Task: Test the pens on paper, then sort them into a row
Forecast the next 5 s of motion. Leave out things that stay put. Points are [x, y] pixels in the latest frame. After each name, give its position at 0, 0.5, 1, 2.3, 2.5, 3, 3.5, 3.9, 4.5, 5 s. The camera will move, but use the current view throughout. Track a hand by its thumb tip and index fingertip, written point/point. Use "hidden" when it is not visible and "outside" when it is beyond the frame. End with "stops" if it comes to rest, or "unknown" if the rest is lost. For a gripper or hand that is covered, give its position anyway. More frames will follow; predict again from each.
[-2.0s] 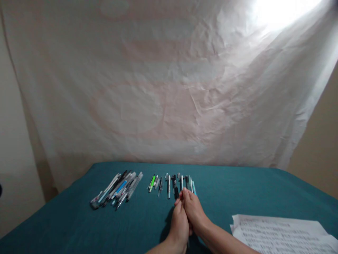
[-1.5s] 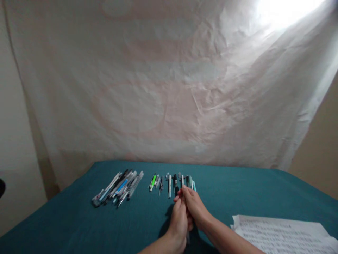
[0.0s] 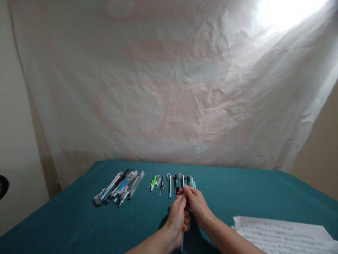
translucent gray pen: [183, 224] [185, 222] [188, 219] [189, 213] [189, 213] [176, 185] [172, 186] stops
left hand: [185, 192]/[189, 198] [184, 195]/[189, 200] [189, 201]/[191, 199] [188, 196]/[191, 200] [188, 196]/[192, 199] [176, 184]/[179, 184] [171, 184]/[172, 184] stops
right hand: [185, 186]/[180, 194] [194, 172]/[193, 174] [195, 176]/[195, 177] [189, 182]/[190, 191] [185, 188]/[189, 194] [189, 179]/[188, 194] [185, 182]/[188, 196] [186, 187]/[187, 195] [188, 186]/[189, 195] [189, 187]/[189, 199]

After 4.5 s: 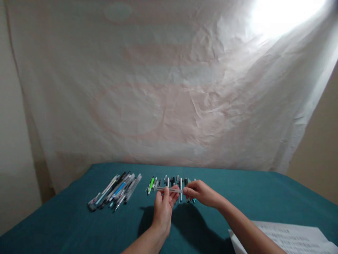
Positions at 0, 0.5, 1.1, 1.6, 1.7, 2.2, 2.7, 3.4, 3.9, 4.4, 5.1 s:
translucent gray pen: [168, 190] [170, 189] [169, 190] [169, 190] [169, 191] [169, 191] [169, 192] [170, 193] [174, 195] [175, 195] [170, 191]
left hand: [169, 187]/[170, 189] [169, 187]/[170, 189] [168, 187]/[169, 190] [168, 188]/[168, 190] [168, 187]/[168, 190] [168, 188]/[169, 191] [168, 188]/[169, 191] [169, 190]/[170, 192] [173, 192]/[173, 193] [174, 192]/[174, 195] [170, 188]/[172, 189]
right hand: [185, 190]/[186, 199] [186, 190]/[186, 203] [184, 191]/[186, 205] [182, 193]/[186, 202] [182, 195]/[186, 200] [183, 193]/[186, 201] [184, 199]/[187, 197] [192, 190]/[192, 191] [200, 185]/[197, 186] [198, 187]/[197, 187] [184, 199]/[183, 198]

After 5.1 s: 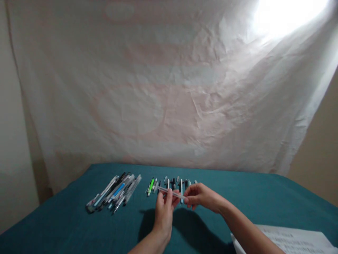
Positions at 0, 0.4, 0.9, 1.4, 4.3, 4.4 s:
translucent gray pen: [171, 193] [170, 190] [168, 190] [174, 195] [203, 191] [203, 191]
thin ink refill: hidden [184, 202] [203, 182] [202, 193] [200, 196] [200, 196]
left hand: [171, 190]/[173, 191] [167, 185]/[169, 185] [164, 188]/[166, 189] [172, 191]/[173, 192] [152, 206]/[151, 208] [142, 185]/[142, 185]
right hand: [186, 202]/[185, 200] [190, 209]/[187, 207] [217, 197]/[218, 202] [208, 202]/[211, 207] [204, 186]/[203, 189] [204, 186]/[203, 189]

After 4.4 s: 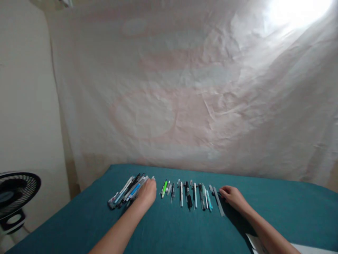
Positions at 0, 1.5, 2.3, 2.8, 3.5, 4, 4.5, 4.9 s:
translucent gray pen: hidden [209, 219] [204, 231] [206, 229] [209, 230] [209, 231] [210, 230] [210, 225]
left hand: [157, 185]/[157, 186] [213, 206]/[214, 213] [209, 203]/[212, 209] [209, 202]/[216, 211] [212, 214]/[215, 213] [211, 212]/[214, 213] [210, 211]/[213, 214] [206, 203]/[208, 205]
right hand: [220, 190]/[219, 194] [214, 196]/[209, 201] [210, 202]/[206, 212] [211, 202]/[208, 211] [219, 184]/[219, 185] [219, 189]/[217, 182] [219, 187]/[217, 182] [211, 196]/[208, 206]

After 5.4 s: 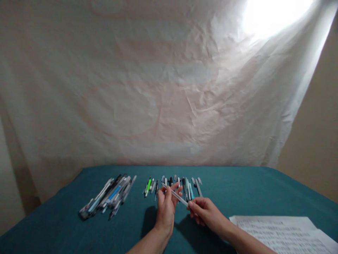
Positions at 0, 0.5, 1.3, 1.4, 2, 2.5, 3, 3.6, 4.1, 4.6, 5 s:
left hand: [171, 187]/[171, 187] [183, 193]/[184, 191] [182, 192]/[183, 192] [183, 193]/[183, 193] [182, 193]/[183, 193] [182, 193]/[183, 193] [181, 193]/[181, 196] stops
right hand: [190, 202]/[190, 212] [195, 194]/[192, 207] [193, 199]/[192, 206] [194, 197]/[192, 209] [193, 197]/[193, 206] [193, 196]/[192, 206] [192, 198]/[191, 208] [190, 202]/[189, 207] [190, 204]/[189, 205] [195, 196]/[193, 195] [203, 184]/[201, 184]

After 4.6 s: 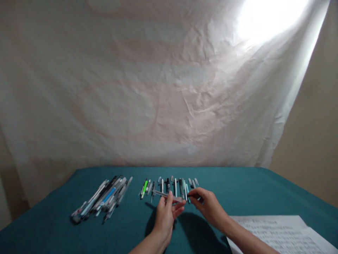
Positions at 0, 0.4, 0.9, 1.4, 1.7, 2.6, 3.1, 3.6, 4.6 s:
translucent gray pen: [170, 197] [169, 196] [173, 196] [177, 198] [176, 197] [169, 194] [180, 199] [189, 201] [203, 192]
thin ink refill: hidden hidden hidden hidden [189, 211] [203, 190] [203, 192] [200, 189] [200, 189]
left hand: [173, 192]/[174, 197] [175, 193]/[175, 197] [177, 194]/[179, 200] [182, 198]/[183, 200] [180, 197]/[181, 199] [174, 194]/[177, 198] [184, 199]/[187, 203] [192, 209]/[193, 213] [158, 180]/[156, 175]
right hand: [192, 198]/[189, 197] [200, 185]/[198, 185] [193, 186]/[193, 191] [188, 215]/[188, 216] [191, 216]/[190, 219] [210, 198]/[208, 195] [203, 194]/[204, 199] [191, 195]/[192, 201] [202, 187]/[204, 192]

